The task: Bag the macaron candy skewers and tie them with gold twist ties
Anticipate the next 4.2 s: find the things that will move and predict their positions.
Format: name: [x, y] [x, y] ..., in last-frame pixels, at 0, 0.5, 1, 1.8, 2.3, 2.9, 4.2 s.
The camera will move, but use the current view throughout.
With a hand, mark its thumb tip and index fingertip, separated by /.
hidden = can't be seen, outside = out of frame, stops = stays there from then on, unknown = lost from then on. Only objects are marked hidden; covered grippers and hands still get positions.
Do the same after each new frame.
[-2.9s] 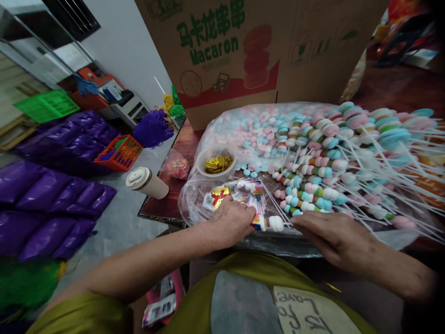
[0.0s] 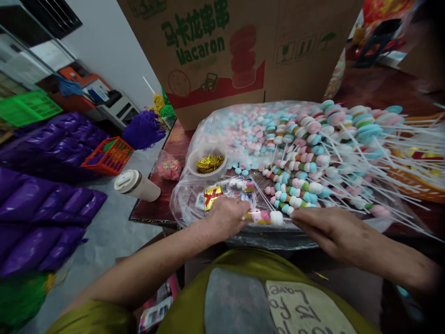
white-ended macaron candy skewer: [261, 218] [258, 221] [251, 224] [245, 221] [238, 219] [219, 244] [191, 206]
clear printed candy bag: [254, 218] [255, 221] [254, 224] [248, 221] [238, 217] [220, 243] [191, 206]
left hand: [249, 221]/[242, 215] [268, 244]/[256, 228] [268, 242]/[263, 232] [256, 218]/[256, 222] [242, 206]/[247, 208] [242, 220]/[244, 227] [187, 187]/[195, 187]
right hand: [300, 223]/[298, 230] [304, 225]/[285, 222] [290, 222]/[283, 227] [263, 215]/[264, 221] [239, 212]/[245, 222] [248, 224]/[231, 216] [201, 163]/[207, 168]

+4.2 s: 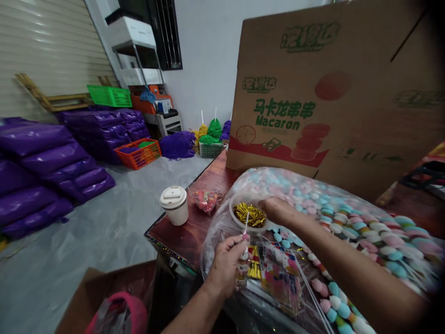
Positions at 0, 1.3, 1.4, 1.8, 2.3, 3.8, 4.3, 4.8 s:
white-ended macaron candy skewer: [243, 264] [290, 327] outside outside [324, 271] hidden hidden hidden
clear printed candy bag: [243, 264] [290, 327] outside outside [324, 271] hidden hidden hidden
gold twist tie: hidden [293, 287] [299, 303] [298, 297] [315, 294] hidden hidden hidden
clear printed candy bag: hidden hidden hidden hidden hidden [294, 269] [331, 318] [336, 311]
left hand: [248, 241]/[248, 241] [306, 299]/[300, 310] [315, 328]/[302, 327] [305, 303]/[284, 269] [285, 273]/[297, 288] [298, 257]/[297, 257] [339, 327]/[321, 316] [325, 312]/[319, 317]
right hand: [257, 215]/[263, 223] [302, 303]/[310, 312] [313, 331]/outside [311, 308]/[307, 321] [317, 295]/[321, 317] outside/[392, 331] [343, 313]/[334, 312] [391, 331]/outside

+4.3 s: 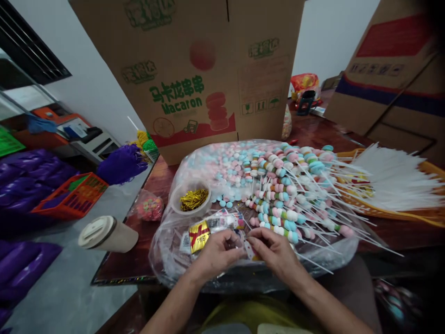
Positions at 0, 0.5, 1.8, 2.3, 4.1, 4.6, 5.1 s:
pastel macaron candy skewer: hidden [277, 238] [262, 261] [240, 263] [196, 299] [180, 281] [165, 265]
clear printed candy bag: [244, 246] [250, 238] [254, 264] [242, 262] [198, 298] [180, 280] [165, 264]
left hand: [247, 249]/[240, 249] [241, 244]/[242, 249] [271, 291]/[265, 272] [244, 278]/[242, 271] [218, 279]/[213, 291] [173, 255]/[181, 257] [165, 239]/[172, 240]
right hand: [248, 238]/[247, 240] [277, 228]/[284, 241] [290, 251]/[288, 259] [269, 250]/[252, 241] [228, 269]/[221, 270] [185, 222]/[195, 229] unknown

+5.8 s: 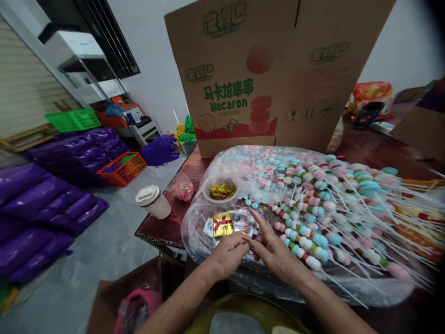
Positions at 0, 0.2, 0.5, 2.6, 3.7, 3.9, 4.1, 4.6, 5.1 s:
pastel macaron candy skewer: [243, 254] [240, 265] [237, 277] hidden hidden hidden hidden hidden hidden
clear printed candy bag: [243, 254] [240, 265] [237, 277] hidden hidden hidden hidden hidden hidden
gold twist tie: [247, 240] [250, 241] [248, 251] hidden hidden hidden hidden hidden hidden
blue-ended macaron candy skewer: hidden hidden hidden hidden hidden hidden [324, 229] [324, 261] [284, 263]
clear printed candy bag: hidden hidden hidden [252, 227] [280, 251] [277, 241] [273, 240] [276, 243] [279, 262]
left hand: [250, 245]/[255, 255] [248, 238]/[249, 251] [249, 255]/[251, 256] [259, 212]/[258, 213] [276, 247]/[269, 253] [268, 240]/[269, 248] [262, 237]/[265, 242] [267, 237]/[268, 245] [309, 297]/[299, 272]
right hand: [250, 239]/[251, 212] [250, 241]/[251, 219] [249, 259]/[247, 268] [333, 261]/[332, 249] [298, 245]/[302, 264] [330, 246]/[328, 253] [370, 260]/[353, 246] [397, 295]/[361, 268] [319, 274]/[301, 272]

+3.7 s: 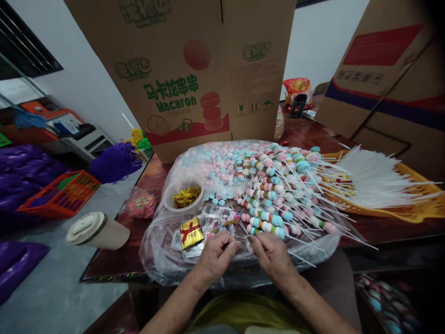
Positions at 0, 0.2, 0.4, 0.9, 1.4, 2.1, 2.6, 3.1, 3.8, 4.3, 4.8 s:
blue-ended macaron candy skewer: hidden hidden [276, 212] [277, 243] [248, 257] [226, 257] [215, 273] [219, 258] [214, 261] [189, 288] hidden
clear printed candy bag: [243, 246] [238, 237] [234, 239] [236, 241] [243, 257] [233, 255] [219, 265] [222, 252] [218, 254] [191, 285] [192, 258]
left hand: [239, 244]/[234, 252] [229, 240]/[232, 247] [223, 240]/[227, 243] [227, 238]/[229, 245] [269, 284]/[262, 260] [232, 274]/[236, 243] [238, 273]/[236, 260] [236, 265]/[235, 253] [219, 241]/[220, 256] [215, 257]/[212, 272] [186, 267]/[190, 265]
right hand: [256, 235]/[263, 251] [283, 226]/[283, 232] [310, 229]/[298, 220] [327, 255]/[302, 242] [276, 256]/[263, 260] [260, 239]/[261, 248] [240, 245]/[236, 241] [260, 227]/[260, 215] [223, 250]/[227, 250] [220, 251]/[206, 248] [194, 257]/[196, 276]

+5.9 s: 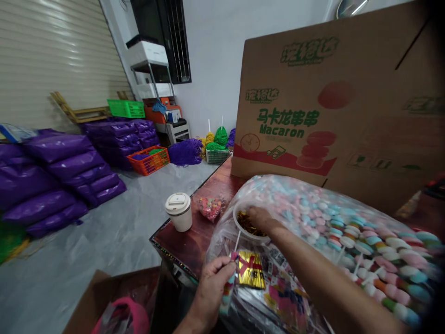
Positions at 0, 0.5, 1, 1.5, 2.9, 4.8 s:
blue-ended macaron candy skewer: [229, 283] [235, 266] [220, 280] [240, 253] outside hidden
clear printed candy bag: [229, 280] [235, 265] [220, 277] [240, 251] outside hidden
gold twist tie: hidden hidden hidden [260, 217] outside hidden
left hand: [237, 262]/[237, 272] [243, 245]/[245, 243] [226, 252]/[229, 259] [248, 231]/[247, 225] outside/[318, 300] [299, 274]/[299, 271]
right hand: [246, 218]/[247, 213] [262, 215]/[261, 218] [245, 215]/[246, 211] [256, 220]/[255, 225] outside [337, 298]/[330, 280]

